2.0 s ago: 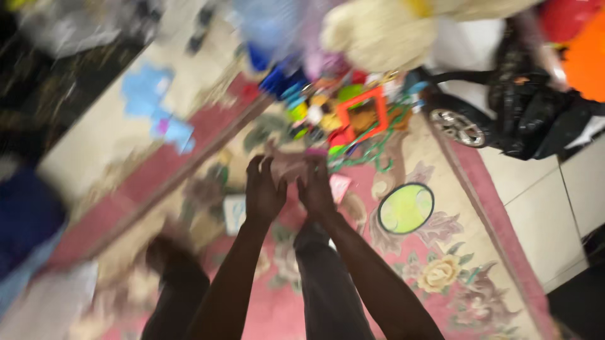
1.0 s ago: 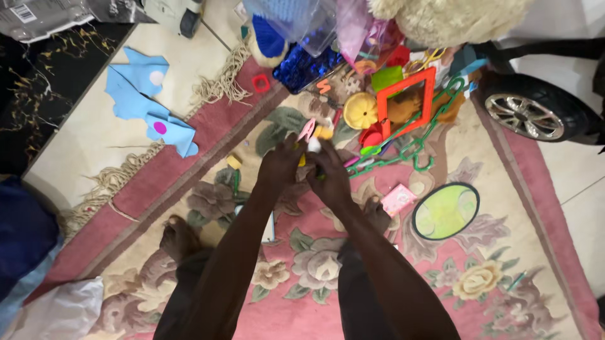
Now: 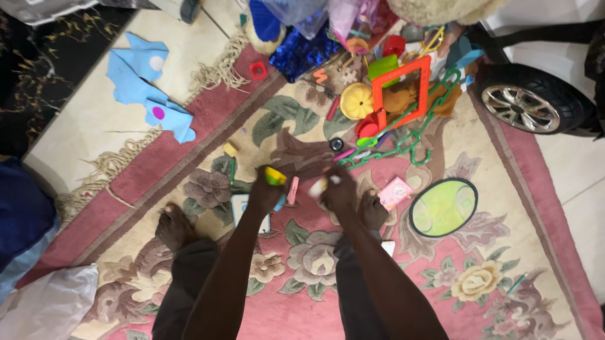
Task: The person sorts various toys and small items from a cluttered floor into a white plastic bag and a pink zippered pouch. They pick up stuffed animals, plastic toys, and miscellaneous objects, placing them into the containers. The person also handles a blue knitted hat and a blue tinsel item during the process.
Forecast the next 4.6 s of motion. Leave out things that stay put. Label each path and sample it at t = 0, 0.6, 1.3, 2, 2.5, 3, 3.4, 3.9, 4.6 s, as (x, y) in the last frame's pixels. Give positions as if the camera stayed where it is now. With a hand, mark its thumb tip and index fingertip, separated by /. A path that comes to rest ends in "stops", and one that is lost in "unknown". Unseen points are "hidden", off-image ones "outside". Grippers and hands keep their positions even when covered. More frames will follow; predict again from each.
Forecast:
orange plastic frame: (402, 94) (386, 95) (326, 137) (300, 120) (228, 137) stops
green plastic hanger: (406, 134) (352, 163) (309, 191) (301, 215) (275, 205) stops
yellow and green block: (274, 177) (286, 176) (286, 181) (310, 158) (227, 170) (275, 162) (290, 156) (263, 199) outside
brown plush toy: (411, 98) (411, 98) (419, 109) (334, 156) (284, 146) (331, 132) (354, 103) (333, 180) (174, 286)
round yellow ribbed toy: (357, 100) (357, 100) (357, 100) (357, 100) (290, 107) (325, 118) (323, 138) (320, 163) (177, 224)
small white and black toy: (319, 187) hidden hidden (339, 184) (338, 173) (337, 162) (366, 101) (360, 179) (231, 228)
lime green cone toy: (383, 69) (383, 69) (383, 69) (383, 69) (383, 69) (383, 69) (385, 68) (326, 134) (136, 198)
left hand: (284, 189)/(272, 171) (294, 184)/(276, 165) (293, 186)/(277, 167) (322, 175)/(309, 148) (247, 176)/(225, 162) (292, 174)/(275, 151) (307, 168)/(290, 146) (287, 202)/(269, 181) (94, 317)/(77, 291)
right hand: (328, 176)/(329, 171) (312, 193)/(326, 185) (375, 108)/(401, 85) (331, 169)/(328, 153) (298, 155)/(291, 135) (330, 147)/(354, 107) (365, 86)/(383, 62) (356, 160)/(351, 148) (211, 217)/(205, 207)

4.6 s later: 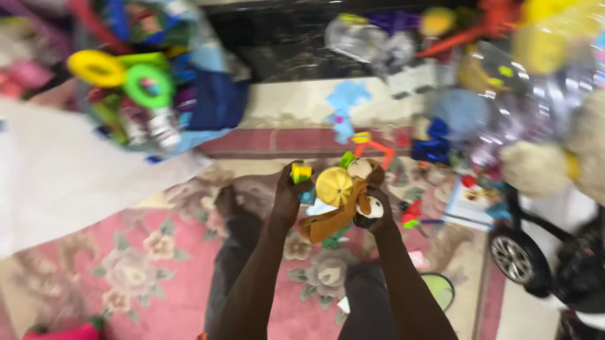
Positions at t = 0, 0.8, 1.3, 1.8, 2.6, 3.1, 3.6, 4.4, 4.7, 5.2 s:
yellow and green block: (301, 173) (161, 92) (157, 80) (147, 64) (150, 48) (194, 28) (198, 28) hidden hidden hidden
brown plush toy: (345, 208) (229, 90) (199, 64) (213, 82) (222, 103) stops
round yellow ribbed toy: (334, 185) (210, 80) (174, 57) (187, 61) (209, 75) stops
small white and black toy: (372, 208) (247, 87) (215, 72) (231, 81) (255, 96) stops
lime green cone toy: (347, 160) (266, 94) (183, 28) (200, 33) (223, 60) (223, 60) (223, 60) (223, 60) (223, 60) hidden
small yellow block: (361, 138) (361, 138) (361, 138) (361, 138) (361, 138) (361, 138) (361, 138) (361, 138) (361, 138) (403, 151)
blue tote bag: (165, 80) (165, 80) (165, 80) (165, 80) (240, 79) (242, 81) (287, 123) stops
left hand: (310, 188)/(306, 172) (173, 96)/(151, 84) (175, 82)/(141, 71) (170, 74)/(128, 52) (166, 56)/(132, 27) (200, 52)/(182, 5) (185, 28)/(177, 4) (252, 71)/(248, 52) (343, 135)/(341, 122) (360, 187)/(356, 179)
right hand: (367, 195)/(361, 189) (231, 65)/(232, 63) (185, 63)/(198, 32) (200, 93)/(197, 51) (189, 1)/outside (209, 56)/(208, 28) (214, 42)/(199, 22) (273, 98)/(269, 87) (347, 168)/(346, 163) (395, 169)/(399, 151)

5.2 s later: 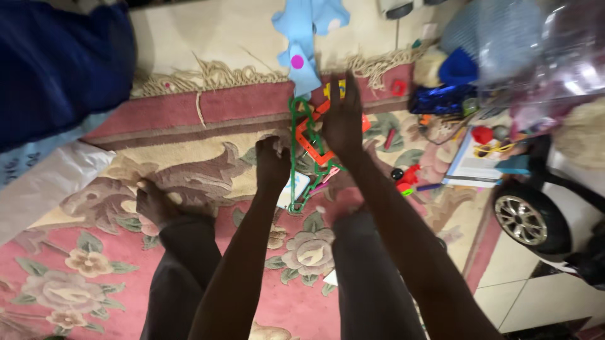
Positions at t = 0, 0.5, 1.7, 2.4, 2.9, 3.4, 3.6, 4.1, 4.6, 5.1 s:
orange plastic frame: (320, 135) (321, 127) (300, 178) (296, 202) (226, 214) outside outside hidden hidden outside
green plastic hanger: (304, 154) (287, 150) (276, 158) (292, 210) (226, 219) outside outside hidden hidden outside
small yellow block: (335, 90) (361, 138) (333, 176) (339, 187) (285, 160) outside hidden hidden hidden hidden
white plastic bag: (47, 189) (47, 189) (47, 189) (47, 189) (47, 189) (47, 189) (47, 189) (47, 189) outside outside
left hand: (286, 150)/(277, 138) (277, 153)/(270, 142) (259, 162)/(260, 157) (279, 174)/(282, 174) (186, 185)/(209, 185) outside outside unknown
right hand: (330, 114)/(332, 84) (347, 133)/(359, 127) (322, 179)/(325, 166) (329, 193)/(321, 184) (263, 155)/(251, 136) outside outside unknown

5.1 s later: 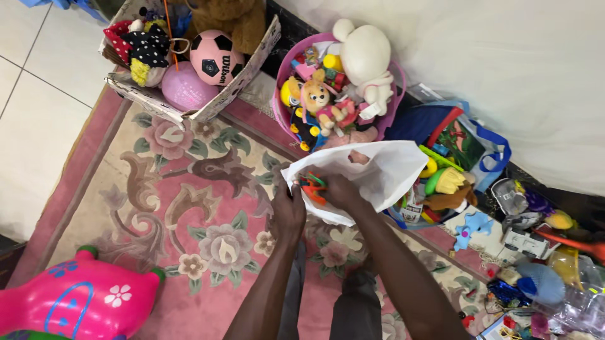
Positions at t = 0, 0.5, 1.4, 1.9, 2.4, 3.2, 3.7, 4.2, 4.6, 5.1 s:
orange plastic frame: (314, 191) (321, 189) (338, 189) hidden hidden hidden hidden hidden hidden hidden
green plastic hanger: (312, 181) (318, 181) (345, 180) hidden hidden hidden hidden hidden hidden hidden
white plastic bag: (357, 179) (357, 182) (359, 208) stops
small black wheel: (459, 313) (459, 313) (459, 313) (459, 313) (459, 313) (459, 313) (459, 313) (459, 313) (459, 313) (429, 307)
left hand: (295, 183)/(290, 178) (306, 191)/(295, 191) (311, 195)/(278, 186) (385, 263)/(380, 254) (420, 298)/(415, 294) (408, 339)/outside (433, 320)/(424, 324) (460, 303)/(452, 308) (431, 293)/(429, 283) (416, 273)/(419, 270)
right hand: (317, 193)/(315, 183) (330, 185)/(332, 176) (338, 208)/(339, 192) (381, 273)/(387, 263) (384, 310)/(395, 305) outside (397, 329)/(399, 327) (409, 292)/(419, 299) (422, 292)/(432, 301) (414, 298)/(421, 300)

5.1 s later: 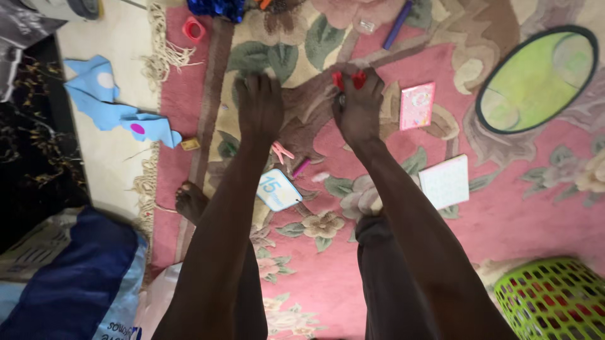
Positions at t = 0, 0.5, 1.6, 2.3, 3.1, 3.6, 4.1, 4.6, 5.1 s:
pink clothespin: (282, 152) (276, 142) (246, 141) (235, 23) (265, 150) (266, 147) (271, 139) (273, 136) (275, 133)
red toy with green ring: (350, 80) (304, 151) (279, 106) (389, 37) (384, 15) (381, 3) (326, 145) (320, 133) (310, 116)
small black wheel: (340, 100) (295, 98) (298, 93) hidden hidden hidden hidden (337, 112) (337, 112)
green crayon: (234, 153) (234, 153) hidden (244, 23) (273, 154) hidden hidden hidden hidden
dark purple marker: (397, 25) (397, 25) (397, 25) (381, 35) hidden hidden hidden hidden hidden
blue sequined pouch: (217, 8) hidden hidden hidden (289, 131) (287, 128) (293, 125) (295, 127) (294, 120)
white and blue booklet: hidden hidden hidden hidden hidden hidden (355, 79) (333, 122) (333, 122)
left hand: (278, 97)/(273, 84) (286, 140)/(270, 140) (254, 137)/(250, 140) (236, 31)/(226, 8) (277, 152)/(268, 148) (275, 154)/(264, 144) (281, 147)/(267, 134) (283, 146)/(267, 138) (287, 138)/(270, 131)
right hand: (338, 99)/(344, 72) (302, 151)/(312, 135) (294, 112)/(292, 94) (382, 50)/(391, 43) unknown

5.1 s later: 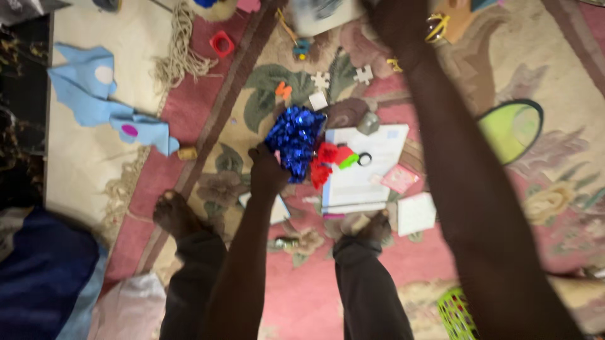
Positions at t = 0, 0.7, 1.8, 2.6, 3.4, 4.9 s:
pink clothespin: (277, 156) (266, 182) (266, 182) (266, 182) hidden hidden
blue sequined pouch: (295, 142) (274, 161) (274, 161) (274, 161) (274, 161) hidden
card with car picture: (324, 14) (315, 71) (315, 71) (315, 71) hidden hidden
yellow and mint plastic toy: hidden (346, 20) (350, 20) (352, 162) hidden hidden
tan paper sheet: (458, 19) (415, 4) (403, 2) (362, 147) (362, 147) hidden
teal box: hidden outside (376, 108) (376, 108) (376, 108) hidden
pink zippered pouch: hidden (240, 4) outside outside (308, 176) (355, 255)
clear plastic bag with light blue item: hidden outside outside outside outside (278, 176)
left hand: (285, 159)/(269, 150) (311, 45)/outside outside (275, 80)/(251, 57) (290, 195)/(293, 171) (264, 244)/(258, 232)
right hand: (356, 38)/(365, 18) (397, 27)/outside outside outside (315, 196)/(314, 160) (310, 271)/(307, 222)

